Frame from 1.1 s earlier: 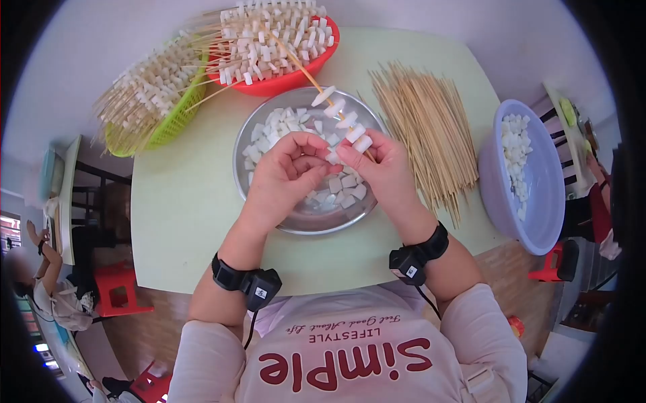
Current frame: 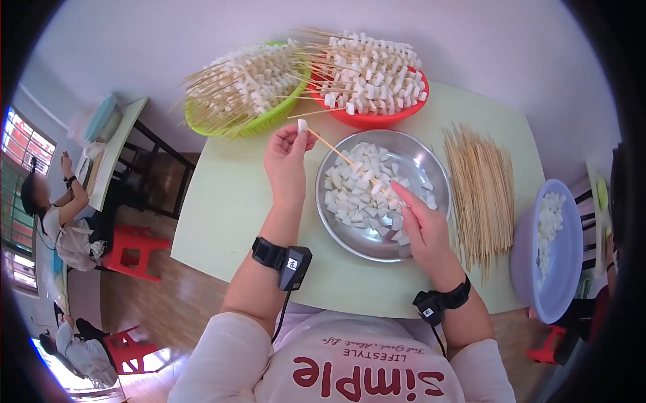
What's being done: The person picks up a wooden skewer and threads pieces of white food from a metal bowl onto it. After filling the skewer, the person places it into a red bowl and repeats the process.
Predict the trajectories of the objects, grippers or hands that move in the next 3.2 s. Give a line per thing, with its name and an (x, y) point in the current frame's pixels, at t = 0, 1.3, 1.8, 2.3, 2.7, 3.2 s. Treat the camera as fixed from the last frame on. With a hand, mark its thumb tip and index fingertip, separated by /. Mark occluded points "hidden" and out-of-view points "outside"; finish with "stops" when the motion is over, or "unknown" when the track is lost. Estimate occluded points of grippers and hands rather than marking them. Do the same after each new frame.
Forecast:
wooden skewer with white food pieces: (356, 168) (356, 173) (357, 176) (370, 177) (373, 166) (370, 165)
white food piece: (302, 125) (302, 127) (305, 128) (320, 130) (362, 154) (358, 153)
left hand: (303, 132)/(301, 128) (303, 133)/(300, 129) (306, 134)/(302, 131) (321, 140)/(317, 133) (357, 161)/(353, 151) (352, 162)/(349, 153)

